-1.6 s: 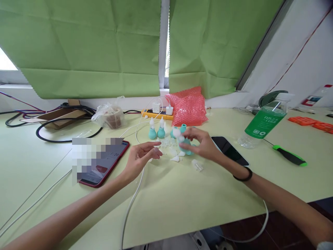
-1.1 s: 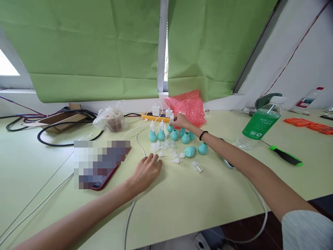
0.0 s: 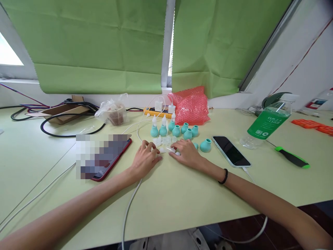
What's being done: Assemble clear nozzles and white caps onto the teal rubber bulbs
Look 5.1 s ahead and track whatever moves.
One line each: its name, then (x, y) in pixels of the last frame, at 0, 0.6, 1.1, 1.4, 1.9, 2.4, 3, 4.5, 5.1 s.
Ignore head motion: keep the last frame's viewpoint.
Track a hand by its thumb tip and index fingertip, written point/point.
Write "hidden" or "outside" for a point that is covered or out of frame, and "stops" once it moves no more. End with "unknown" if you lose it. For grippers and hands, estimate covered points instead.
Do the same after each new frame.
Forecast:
clear plastic nozzle tube: (171, 150) (176, 160) (175, 163) (176, 163) (176, 163) (175, 163) (174, 164) (172, 164) (170, 161)
left hand: (161, 157)/(159, 155) (168, 160)/(168, 158) (170, 163)/(171, 160) (170, 162)/(173, 160) (171, 163)/(175, 160) (169, 161)/(174, 159) (174, 166)/(174, 161) (175, 173)/(176, 164) (174, 166)/(171, 159)
right hand: (170, 153)/(171, 149) (179, 164)/(175, 163) (176, 167)/(174, 161) (176, 167)/(175, 161) (176, 167)/(174, 160) (176, 167)/(173, 160) (178, 169)/(175, 162) (177, 169)/(177, 166) (200, 141)/(200, 130)

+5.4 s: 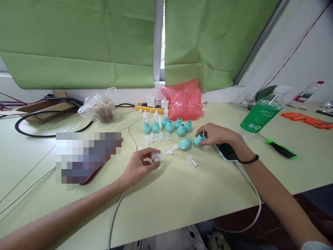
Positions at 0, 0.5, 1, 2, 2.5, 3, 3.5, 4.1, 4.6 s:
teal rubber bulb: (199, 140) (200, 133) (176, 155) (175, 161) (175, 163) (175, 164) (179, 153) (177, 156) (178, 157)
clear plastic nozzle tube: (158, 158) (157, 158) (159, 158) (161, 163) (164, 165) (165, 167) (167, 150) (164, 152) (165, 153)
white cone cap: (140, 149) (140, 149) (140, 149) (140, 149) (140, 149) (140, 149) (145, 147) (152, 142) (155, 148)
left hand: (161, 162)/(161, 154) (161, 162)/(160, 156) (161, 159)/(160, 156) (164, 167)/(166, 163) (162, 171)/(169, 164) (162, 174)/(172, 169) (147, 150)/(148, 145) (154, 145)/(157, 142) (156, 149)/(157, 148)
right hand: (200, 143)/(198, 138) (199, 137)/(196, 131) (178, 163)/(172, 153) (174, 161)/(171, 158) (172, 168)/(170, 163) (173, 171)/(171, 166) (169, 160)/(174, 154) (168, 162)/(173, 160) (169, 162)/(174, 161)

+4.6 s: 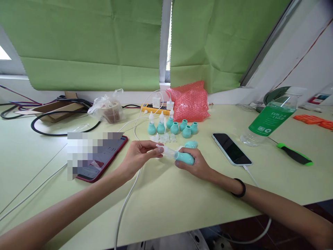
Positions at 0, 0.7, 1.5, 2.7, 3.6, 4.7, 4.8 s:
teal rubber bulb: (185, 158) (185, 163) (184, 162) (182, 167) (150, 132) (143, 127) (144, 126)
clear plastic nozzle tube: (171, 154) (171, 157) (170, 157) (173, 157) (152, 120) hidden hidden
white cone cap: (162, 149) (164, 152) (164, 153) (167, 151) (154, 113) hidden hidden
left hand: (163, 150)/(164, 149) (164, 152)/(167, 152) (163, 153)/(167, 155) (165, 154)/(170, 158) (164, 167)/(171, 167) (160, 167)/(169, 165) (159, 165)/(168, 162)
right hand: (175, 163)/(180, 163) (176, 165)/(179, 165) (175, 166)/(178, 163) (176, 160)/(172, 157) (150, 127)/(154, 113) (138, 115)/(138, 106) (140, 118)/(137, 109)

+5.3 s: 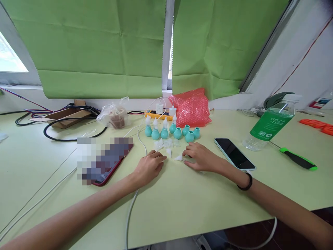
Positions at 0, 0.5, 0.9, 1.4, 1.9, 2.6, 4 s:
clear plastic nozzle tube: (202, 168) (202, 168) (202, 168) (202, 168) (180, 163) (179, 166) (179, 169)
left hand: (161, 163)/(167, 160) (173, 165)/(174, 159) (176, 169)/(179, 167) (171, 163)/(169, 162) (171, 165)/(168, 161) (174, 168)/(173, 166) (171, 172)/(178, 163)
right hand: (186, 162)/(184, 159) (180, 159)/(180, 164) (175, 166)/(178, 174) (198, 161)/(206, 159) (181, 169)/(181, 163) (176, 172)/(172, 164) (175, 176)/(174, 170)

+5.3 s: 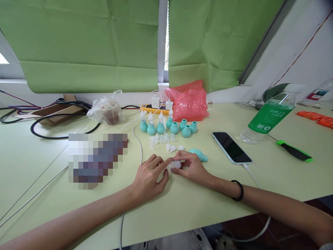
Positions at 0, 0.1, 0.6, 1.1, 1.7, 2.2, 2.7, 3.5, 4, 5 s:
clear plastic nozzle tube: (176, 165) (176, 164) (175, 164) (174, 166) (174, 169) (174, 169) (174, 167) (171, 166) (171, 170) (166, 161)
left hand: (166, 170)/(173, 160) (166, 170)/(173, 159) (169, 166)/(174, 160) (173, 168)/(176, 166) (174, 172)/(176, 172) (176, 173)/(178, 171) (171, 167)/(176, 171) (175, 173)/(175, 164) (175, 175)/(177, 173) (169, 164)/(169, 157)
right hand: (172, 170)/(169, 165) (172, 169)/(169, 164) (172, 169)/(168, 163) (171, 170)/(165, 162) (172, 171)/(165, 167) (173, 171)/(165, 168) (171, 171)/(166, 163) (173, 170)/(167, 160) (174, 172)/(166, 165) (187, 134)/(188, 129)

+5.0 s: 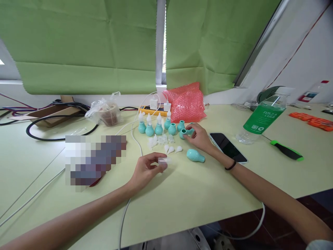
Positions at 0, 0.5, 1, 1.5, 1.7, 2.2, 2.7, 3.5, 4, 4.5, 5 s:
teal rubber bulb: (184, 134) (184, 147) (183, 164) (182, 165) (181, 165) (181, 166) (180, 170) (180, 173) (184, 162) (184, 160) (185, 158)
clear plastic nozzle tube: (164, 161) (164, 155) (167, 162) (167, 164) (168, 164) (168, 166) (167, 172) (167, 175) (175, 158) (174, 156) (174, 152)
left hand: (167, 165)/(167, 158) (164, 158)/(163, 153) (169, 164)/(167, 162) (169, 164)/(166, 163) (170, 164)/(167, 163) (172, 170)/(169, 165) (171, 177)/(174, 174) (164, 149)/(170, 148) (168, 146)/(169, 139) (170, 150)/(171, 147) (171, 148)/(172, 148)
right hand: (185, 135)/(186, 130) (184, 147)/(182, 141) (176, 164)/(175, 161) (177, 162)/(176, 162) (176, 163)/(176, 163) (176, 166)/(175, 166) (172, 179)/(174, 176) (169, 182)/(174, 179) (171, 165)/(176, 165) (171, 164)/(178, 165) (173, 161)/(179, 162)

